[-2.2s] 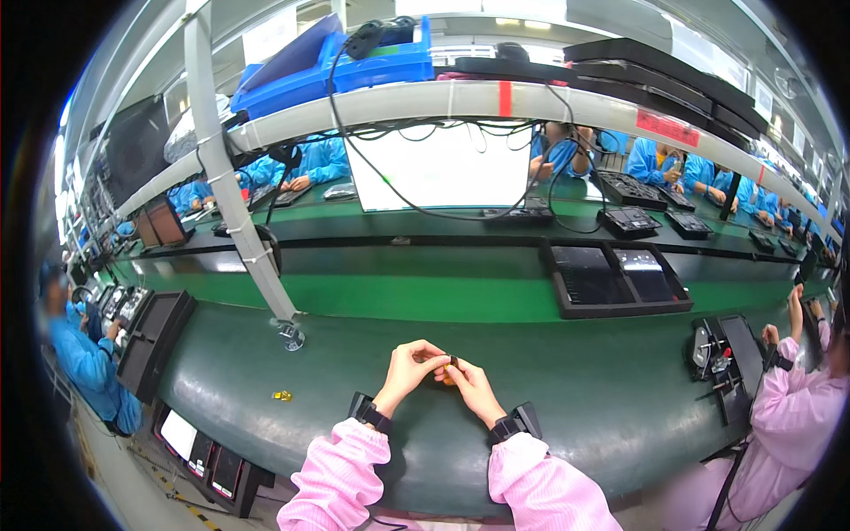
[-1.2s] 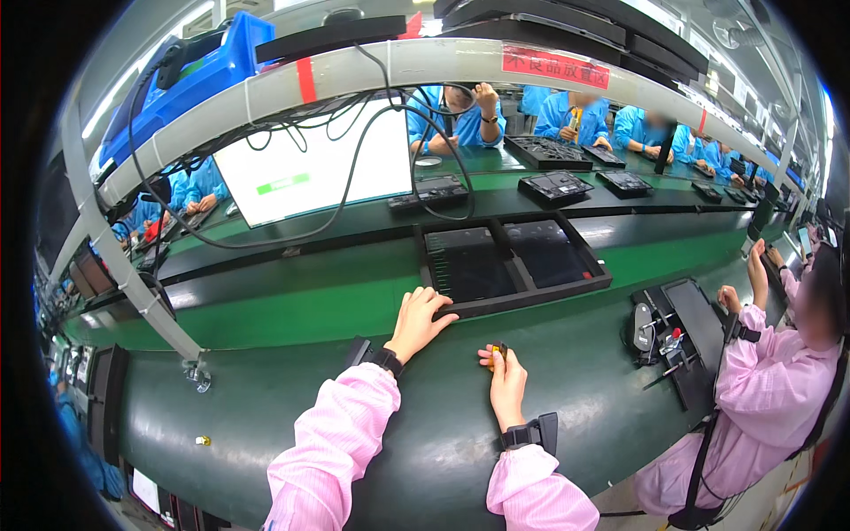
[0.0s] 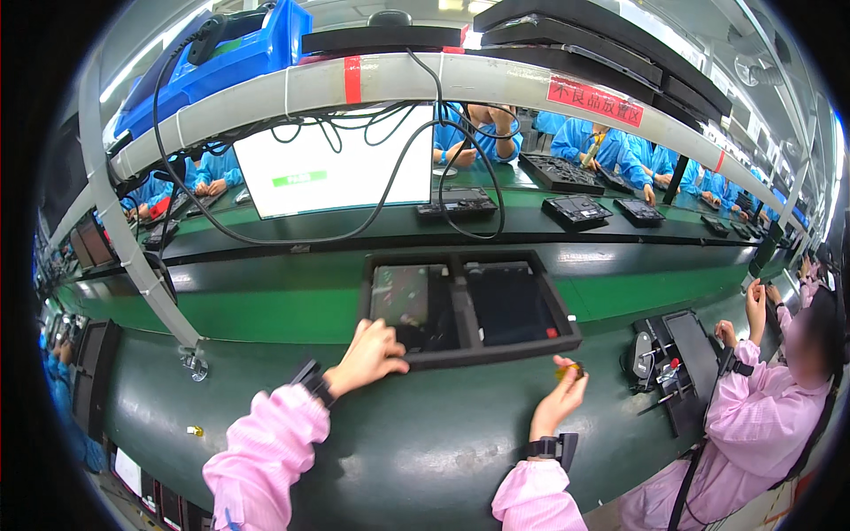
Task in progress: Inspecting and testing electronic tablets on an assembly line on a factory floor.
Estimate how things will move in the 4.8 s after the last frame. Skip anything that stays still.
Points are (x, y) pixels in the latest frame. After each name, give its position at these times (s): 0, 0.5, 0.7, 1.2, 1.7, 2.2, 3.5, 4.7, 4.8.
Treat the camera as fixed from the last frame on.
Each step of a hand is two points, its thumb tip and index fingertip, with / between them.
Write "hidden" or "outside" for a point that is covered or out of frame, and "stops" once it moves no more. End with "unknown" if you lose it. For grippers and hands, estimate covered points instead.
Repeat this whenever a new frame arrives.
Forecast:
black foam tray: (465, 308) (356, 426) (333, 454) stops
black tablet with protective film: (510, 304) (417, 419) (394, 446) (394, 446) (397, 445) (401, 452) (399, 480) stops
black tablet with protective film: (413, 307) (296, 427) (279, 447) stops
memory card with yellow tab: (563, 373) (505, 436) (459, 473) (447, 471) (451, 470) (468, 484) outside outside outside
memory card with yellow tab: (576, 370) (531, 423) (482, 458) (467, 458) (479, 458) (502, 465) outside outside outside
left hand: (406, 372)/(399, 357) (286, 515)/(282, 502) (282, 524)/(278, 506) (360, 485)/(362, 463) (356, 464)/(349, 467) (332, 448)/(346, 471) outside/(356, 523) outside outside
right hand: (576, 367)/(565, 362) (527, 422)/(511, 423) (482, 462)/(475, 457) (465, 468)/(469, 465) (475, 463)/(471, 462) (497, 467)/(481, 468) outside outside outside

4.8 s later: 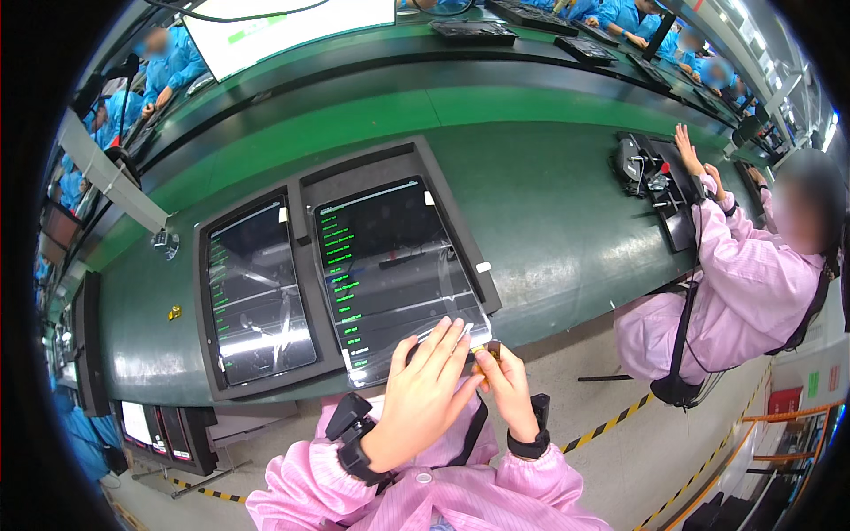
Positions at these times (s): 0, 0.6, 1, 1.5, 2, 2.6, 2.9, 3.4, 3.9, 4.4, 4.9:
black tablet with protective film: (258, 292) (258, 292) (258, 292) (258, 292) (258, 292) (258, 292) (264, 295) (263, 304) (262, 311) (266, 329) (240, 321)
memory card with yellow tab: (493, 350) (524, 332) (526, 334) (524, 335) (493, 367) (433, 391) (413, 387) (399, 393) (344, 422) (334, 429) (317, 411)
left hand: (472, 381)/(468, 341) (467, 355)/(470, 334) (463, 357)/(470, 337) (462, 361)/(462, 336) (364, 400)/(367, 354) (284, 311)/(294, 280) (312, 304)/(309, 285) (316, 312)/(296, 304) (308, 322)/(289, 309) (333, 322)/(306, 327) (255, 444)/(248, 403)
right hand: (480, 352)/(471, 360) (490, 344)/(505, 340) (489, 344)/(508, 342) (505, 337)/(506, 338) (497, 374)/(477, 387) (446, 400)/(433, 414) (433, 397)/(428, 412) (416, 410)/(416, 429) (361, 437)/(363, 454) (353, 442)/(352, 459) (338, 425)/(335, 438)

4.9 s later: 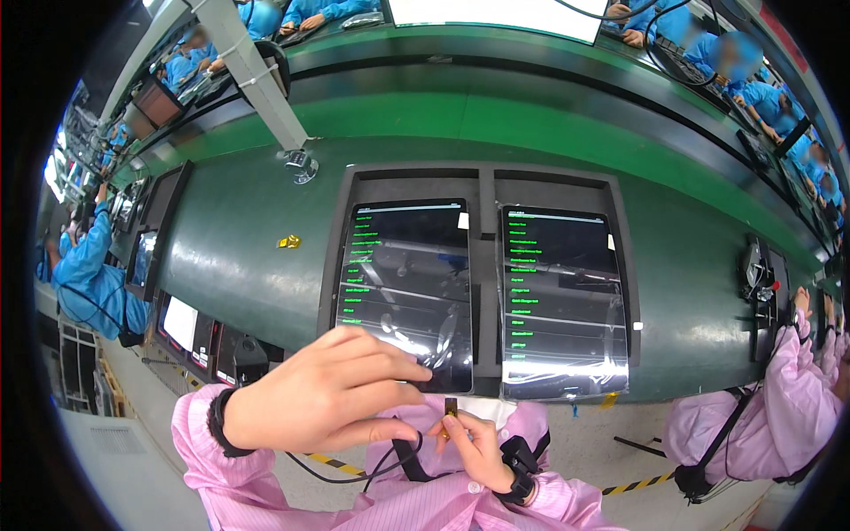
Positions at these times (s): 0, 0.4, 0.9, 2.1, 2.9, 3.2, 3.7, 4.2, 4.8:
left hand: (404, 440)/(418, 398) (393, 454)/(405, 418) (414, 454)/(422, 421) (439, 402)/(449, 381) (366, 397)/(369, 364) (336, 381)/(347, 358) (304, 361)/(313, 327) (298, 322)/(314, 292) (296, 208)/(300, 196)
right hand: (447, 420)/(433, 429) (447, 415)/(433, 426) (453, 406)/(436, 420) (465, 401)/(462, 393) (486, 438)/(477, 428) (553, 424)/(543, 403) (605, 375)/(600, 349) (657, 316)/(645, 296) (625, 217)/(621, 209)

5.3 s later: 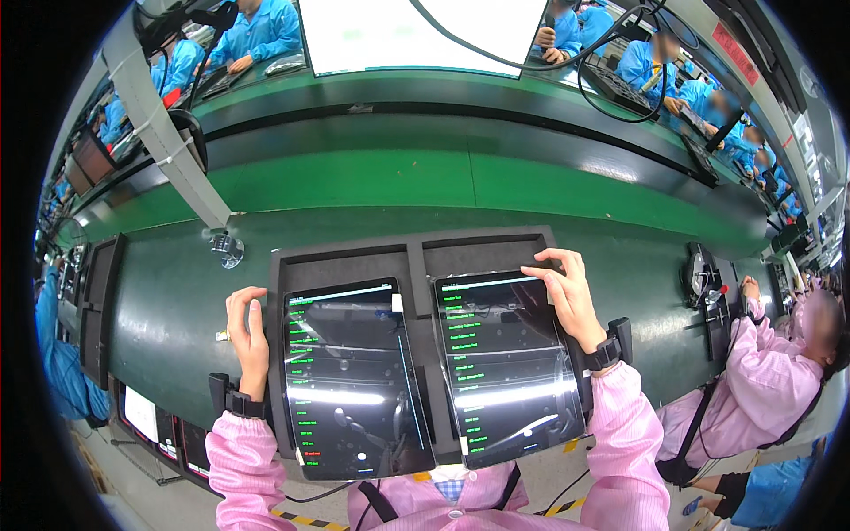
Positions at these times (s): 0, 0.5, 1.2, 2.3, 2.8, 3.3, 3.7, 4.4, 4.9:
left hand: (254, 302)/(262, 295) (290, 313)/(305, 310) (330, 481)/(334, 447) (406, 497)/(408, 458) (352, 458)/(342, 409) (323, 399)/(336, 370) (338, 395)/(347, 369) (374, 441)/(385, 405) (474, 502)/(484, 461)
right hand: (547, 278)/(530, 269) (543, 299)/(529, 302) (567, 406)/(554, 403) (569, 422)/(581, 376) (544, 388)/(534, 371) (535, 373)/(523, 360) (560, 369)/(550, 355) (616, 398)/(611, 387) (575, 397)/(573, 383)

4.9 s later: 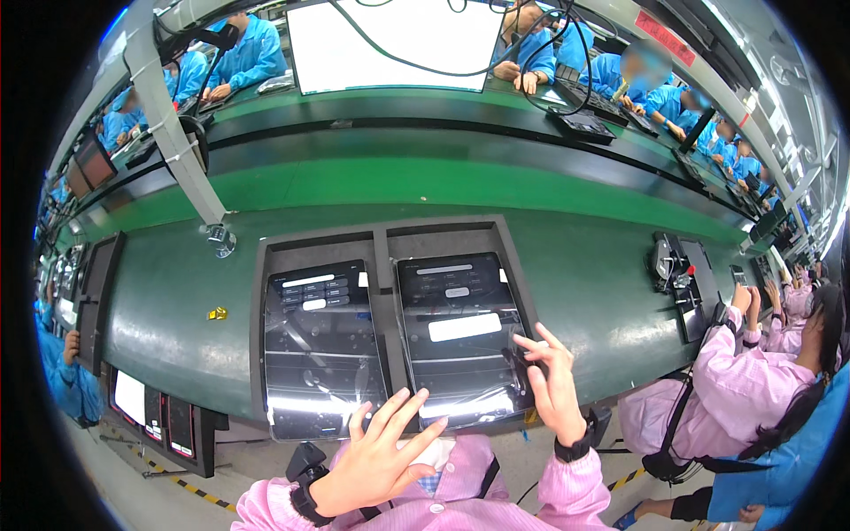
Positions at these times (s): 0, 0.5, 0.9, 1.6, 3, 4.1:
black foam tray: (392, 324) (392, 324) (392, 324) (392, 324) (388, 318) (385, 166)
black tablet with protective film: (465, 340) (465, 340) (465, 340) (465, 340) (459, 335) (435, 171)
black tablet with protective film: (324, 349) (324, 349) (324, 349) (324, 349) (316, 347) (340, 163)
memory card with yellow tab: (530, 417) (530, 417) (534, 418) (491, 444) (482, 376) hidden
left hand: (434, 470)/(443, 427) (431, 476)/(436, 433) (448, 440)/(447, 398) (445, 441)/(439, 395) (355, 435)/(348, 388) (330, 217)/(336, 185)
right hand: (534, 368)/(531, 354) (542, 351)/(539, 344) (548, 407)/(533, 411) (497, 450)/(482, 446) (473, 385)/(472, 384) (425, 179)/(430, 187)

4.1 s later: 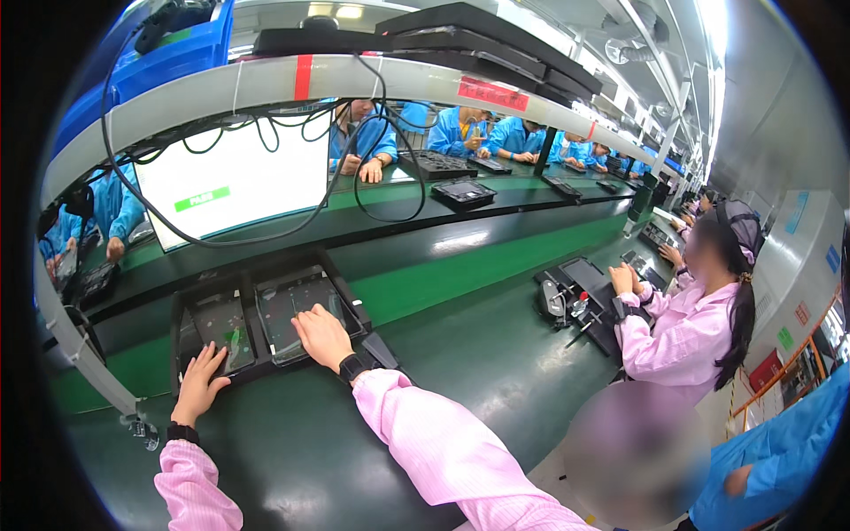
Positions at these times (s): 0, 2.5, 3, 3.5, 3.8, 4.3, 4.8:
black foam tray: (258, 323) (150, 342) stops
black tablet with protective film: (304, 313) (183, 333) stops
black tablet with protective film: (216, 335) (147, 343) stops
left hand: (228, 384)/(222, 349) (143, 417)/(128, 412) (140, 414)/(127, 410) (140, 414)/(129, 411) (148, 413)/(136, 408) (141, 414)/(126, 408) (150, 415)/(134, 409)
right hand: (298, 322)/(306, 327) (325, 384)/(319, 376) (321, 386)/(316, 382) (321, 386)/(312, 382) (323, 387)/(318, 383) stops

